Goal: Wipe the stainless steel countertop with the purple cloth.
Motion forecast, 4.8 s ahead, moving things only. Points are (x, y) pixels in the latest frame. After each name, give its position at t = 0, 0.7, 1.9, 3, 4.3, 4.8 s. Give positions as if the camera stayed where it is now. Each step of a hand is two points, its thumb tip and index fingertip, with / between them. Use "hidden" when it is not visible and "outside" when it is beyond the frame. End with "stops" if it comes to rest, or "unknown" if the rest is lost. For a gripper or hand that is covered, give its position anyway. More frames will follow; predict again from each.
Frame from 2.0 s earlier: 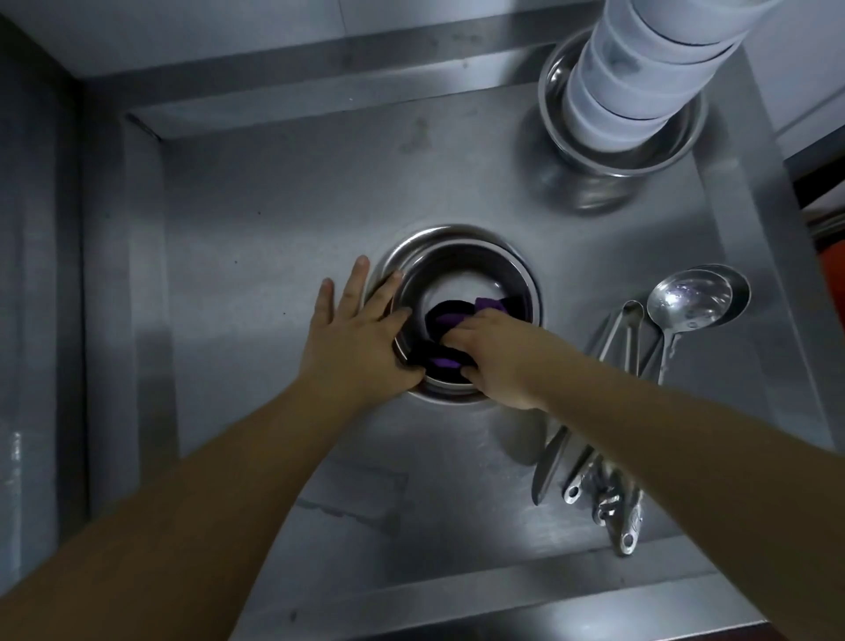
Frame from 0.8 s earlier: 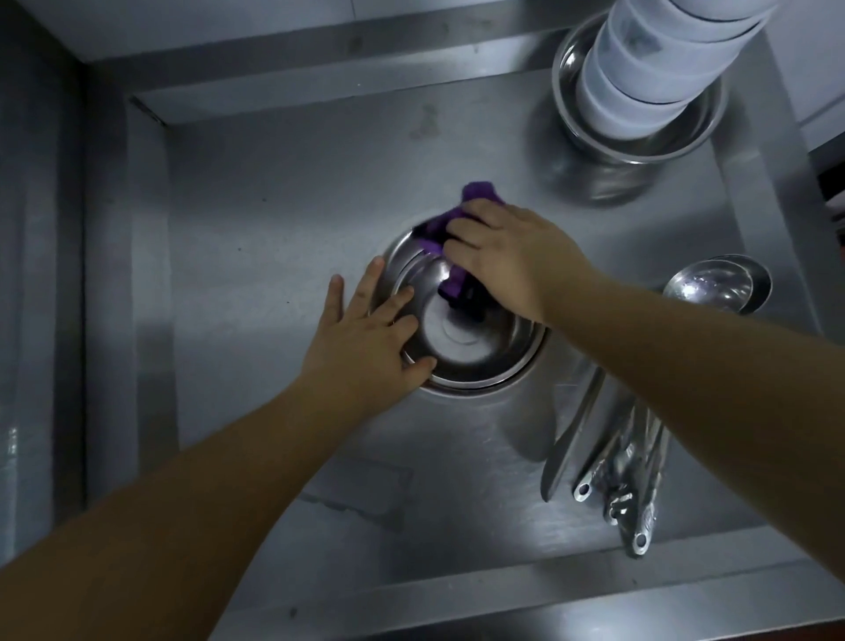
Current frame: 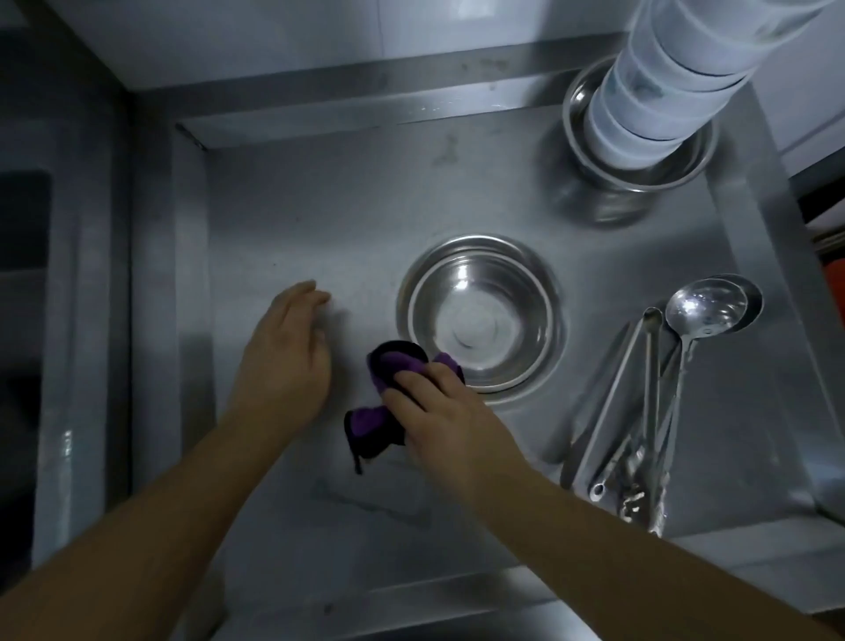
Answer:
purple cloth with black trim: (393, 394) (538, 250) outside outside (740, 572) (708, 579)
left hand: (310, 333)/(321, 301) (264, 424)/(270, 380) outside outside (654, 599)/(643, 567) (637, 529)/(610, 504)
right hand: (417, 422)/(399, 398) (537, 280)/(548, 240) unknown

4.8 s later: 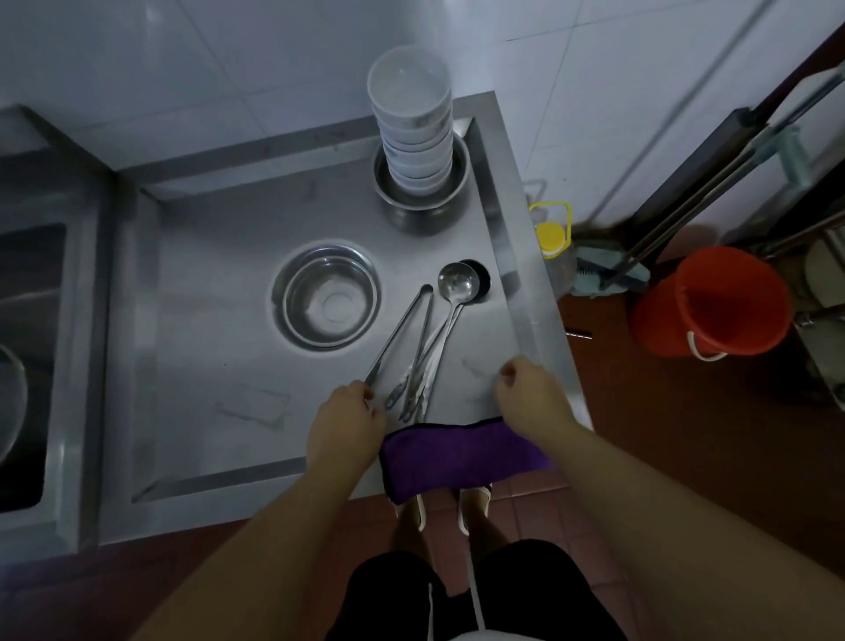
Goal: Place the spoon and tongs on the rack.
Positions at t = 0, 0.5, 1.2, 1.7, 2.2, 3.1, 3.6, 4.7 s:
steel tongs: (405, 341) (411, 328) (342, 338) (315, 355) (298, 371) (227, 558) outside hidden
pair of long steel serving spoons: (440, 341) (441, 332) (441, 336) (436, 337) (439, 384) (367, 428) outside hidden
left hand: (373, 406)/(368, 397) (427, 357)/(388, 328) (358, 334)/(344, 339) (327, 351)/(319, 360) (310, 365)/(304, 377) (232, 543)/(229, 545) outside unknown
right hand: (505, 380)/(505, 374) (442, 336)/(448, 349) (437, 329)/(454, 338) (437, 331)/(447, 335) (437, 377)/(426, 378) (334, 408)/(333, 423) outside unknown

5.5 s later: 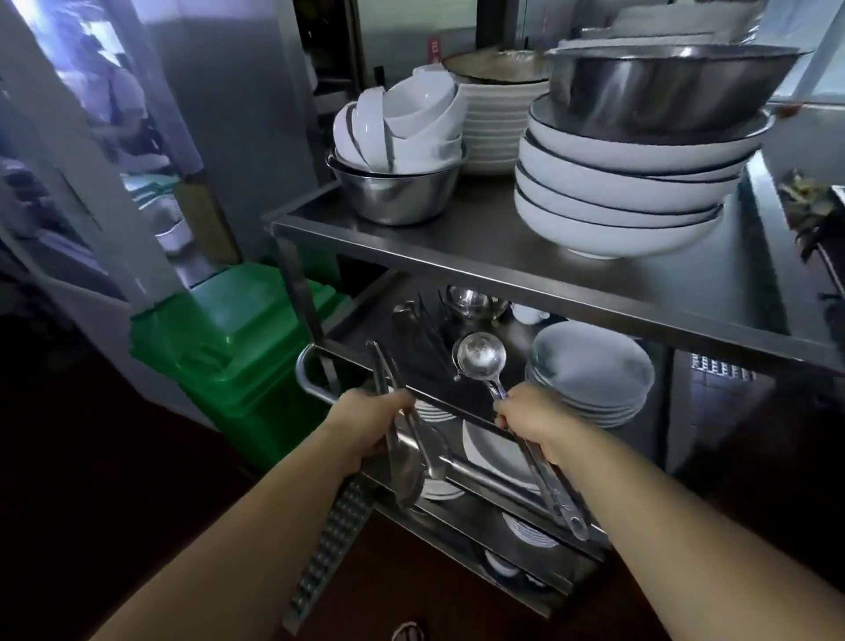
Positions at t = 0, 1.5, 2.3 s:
steel tongs: (400, 420) (411, 326) (409, 327)
pair of long steel serving spoons: (519, 430) (463, 345) (452, 342)
left hand: (414, 402)/(405, 407) (418, 325)/(410, 333) (399, 337)/(394, 330)
right hand: (498, 412)/(498, 424) (460, 343)/(462, 351) (460, 349)/(460, 348)

